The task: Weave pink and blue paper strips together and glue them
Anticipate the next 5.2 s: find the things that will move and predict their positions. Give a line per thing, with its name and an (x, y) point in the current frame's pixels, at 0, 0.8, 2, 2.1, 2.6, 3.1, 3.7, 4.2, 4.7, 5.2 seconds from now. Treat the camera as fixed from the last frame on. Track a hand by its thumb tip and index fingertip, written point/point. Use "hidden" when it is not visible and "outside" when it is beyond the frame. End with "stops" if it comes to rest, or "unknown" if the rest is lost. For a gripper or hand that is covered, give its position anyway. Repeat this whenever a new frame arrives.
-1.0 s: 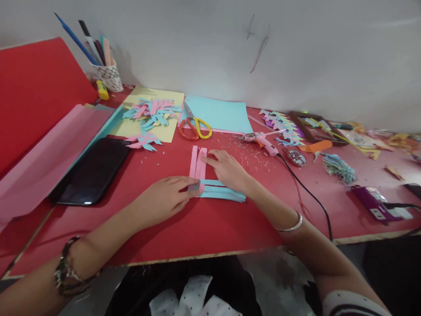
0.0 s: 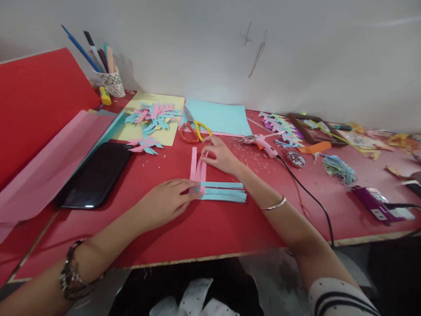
left hand: (186, 198)/(200, 196) (185, 197)/(200, 196) (192, 197)/(192, 187) (192, 196)/(192, 188) (189, 193)/(191, 194) (190, 194)/(189, 198) (190, 194)/(193, 197) (187, 194)/(196, 191) (189, 194)/(192, 196) (189, 195)/(191, 195)
right hand: (201, 158)/(202, 159) (199, 153)/(200, 154) (201, 202)/(197, 184) (201, 203)/(198, 185) (200, 200)/(198, 189) (200, 200)/(197, 189) (202, 198)/(197, 190) (197, 201)/(196, 189) (194, 199)/(196, 190) (194, 197)/(196, 198)

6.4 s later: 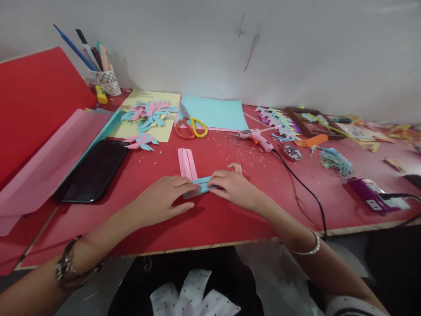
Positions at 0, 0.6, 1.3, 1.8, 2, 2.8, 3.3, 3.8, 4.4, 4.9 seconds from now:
pink hot glue gun: (257, 136) (257, 136) (257, 136) (254, 135) (256, 128) (228, 170) (227, 170) (228, 170) (230, 170) (224, 170)
left hand: (193, 203)/(197, 193) (197, 198)/(190, 198) (197, 182)/(189, 193) (187, 181)/(189, 190) (186, 184)/(189, 189) (181, 182)/(180, 195) (181, 183)/(178, 196) (182, 184)/(177, 197) (181, 184)/(180, 192) (182, 184)/(180, 195)
right hand: (211, 189)/(208, 192) (219, 184)/(213, 186) (240, 150)/(238, 151) (259, 143)/(259, 142) (261, 139)/(260, 134) (228, 184)/(235, 170) (231, 183)/(235, 172) (234, 182)/(237, 171) (237, 182)/(240, 172) (232, 181)/(234, 173)

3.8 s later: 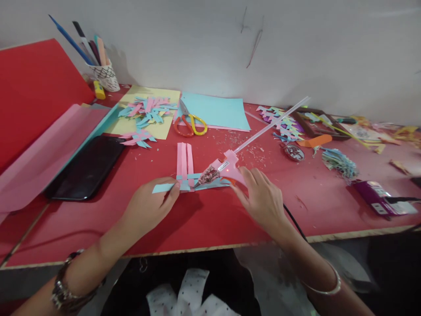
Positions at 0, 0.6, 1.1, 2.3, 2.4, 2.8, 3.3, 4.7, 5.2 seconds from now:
pink hot glue gun: (228, 169) (229, 169) (223, 170) (239, 169) (241, 170) (247, 170) (253, 172) (275, 168) (275, 168)
left hand: (178, 183)/(174, 197) (178, 183)/(177, 192) (179, 183)/(177, 194) (178, 183)/(175, 196) (178, 183)/(175, 195) (178, 183)/(176, 195) (178, 183)/(176, 196) (187, 197)/(184, 189) (185, 201)/(186, 192)
right hand: (233, 182)/(236, 171) (236, 182)/(239, 172) (231, 181)/(233, 173) (249, 180)/(250, 173) (251, 180)/(251, 173) (257, 181)/(257, 174) (263, 184)/(263, 176) (197, 169)/(200, 156) (220, 177)/(214, 177)

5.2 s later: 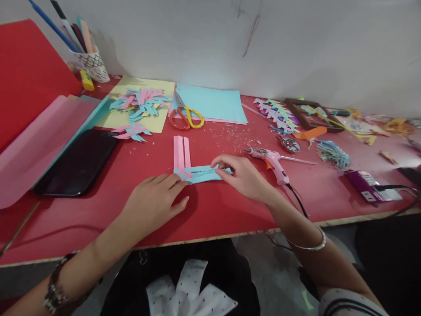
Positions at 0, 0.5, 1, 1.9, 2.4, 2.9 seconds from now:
left hand: (184, 194)/(184, 185) (184, 194)/(185, 185) (184, 194)/(185, 187) (171, 180)/(179, 169) stops
right hand: (218, 170)/(212, 170) (219, 174)/(212, 172) (225, 172)/(218, 166) (225, 176)/(219, 171) (229, 174)/(222, 173) (197, 196)/(197, 185)

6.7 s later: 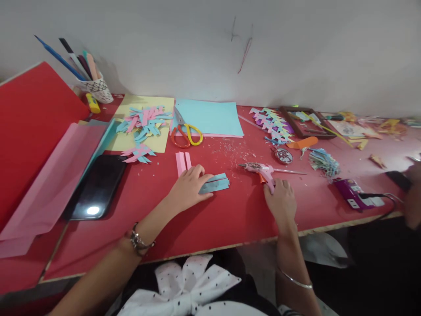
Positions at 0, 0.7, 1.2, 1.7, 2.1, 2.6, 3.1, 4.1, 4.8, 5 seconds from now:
woven pink and blue paper strips: (191, 178) (193, 181) (194, 188) (192, 187) stops
pink hot glue gun: (265, 171) (265, 172) (273, 168) (260, 167) (259, 169) (259, 169) (259, 169) (259, 169) (258, 168) (258, 161)
left hand: (208, 191)/(210, 177) (204, 182)/(205, 183) (194, 183)/(195, 187) (178, 184)/(179, 187) (181, 184)/(182, 188) (181, 185)/(183, 188) (181, 184)/(184, 189) (179, 185)/(182, 188) stops
right hand: (266, 184)/(267, 184) (268, 185)/(267, 184) (273, 184)/(273, 181) (263, 180)/(264, 174) (200, 201)/(198, 177) (195, 197)/(195, 187) (195, 196)/(194, 187) (197, 195)/(197, 181) (263, 182)/(264, 181) (258, 180)/(258, 176)

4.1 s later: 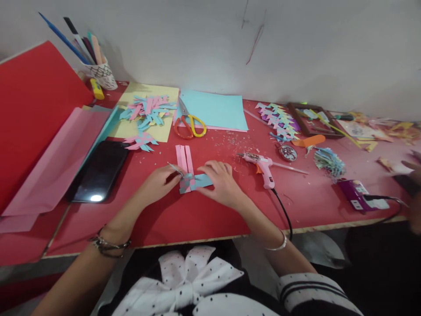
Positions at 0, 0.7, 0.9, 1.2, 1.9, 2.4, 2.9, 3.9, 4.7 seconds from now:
pink hot glue gun: (263, 164) (262, 163) (262, 156) (236, 165) (225, 169) (224, 169) (234, 168) (258, 167) (272, 169)
right hand: (198, 186)/(199, 173) (266, 178)/(266, 177) (261, 175)/(261, 171) (230, 179)/(241, 173) (225, 182)/(231, 174) (226, 181)/(230, 173) (239, 180)/(240, 173) (262, 181)/(263, 174) (234, 178)/(236, 165)

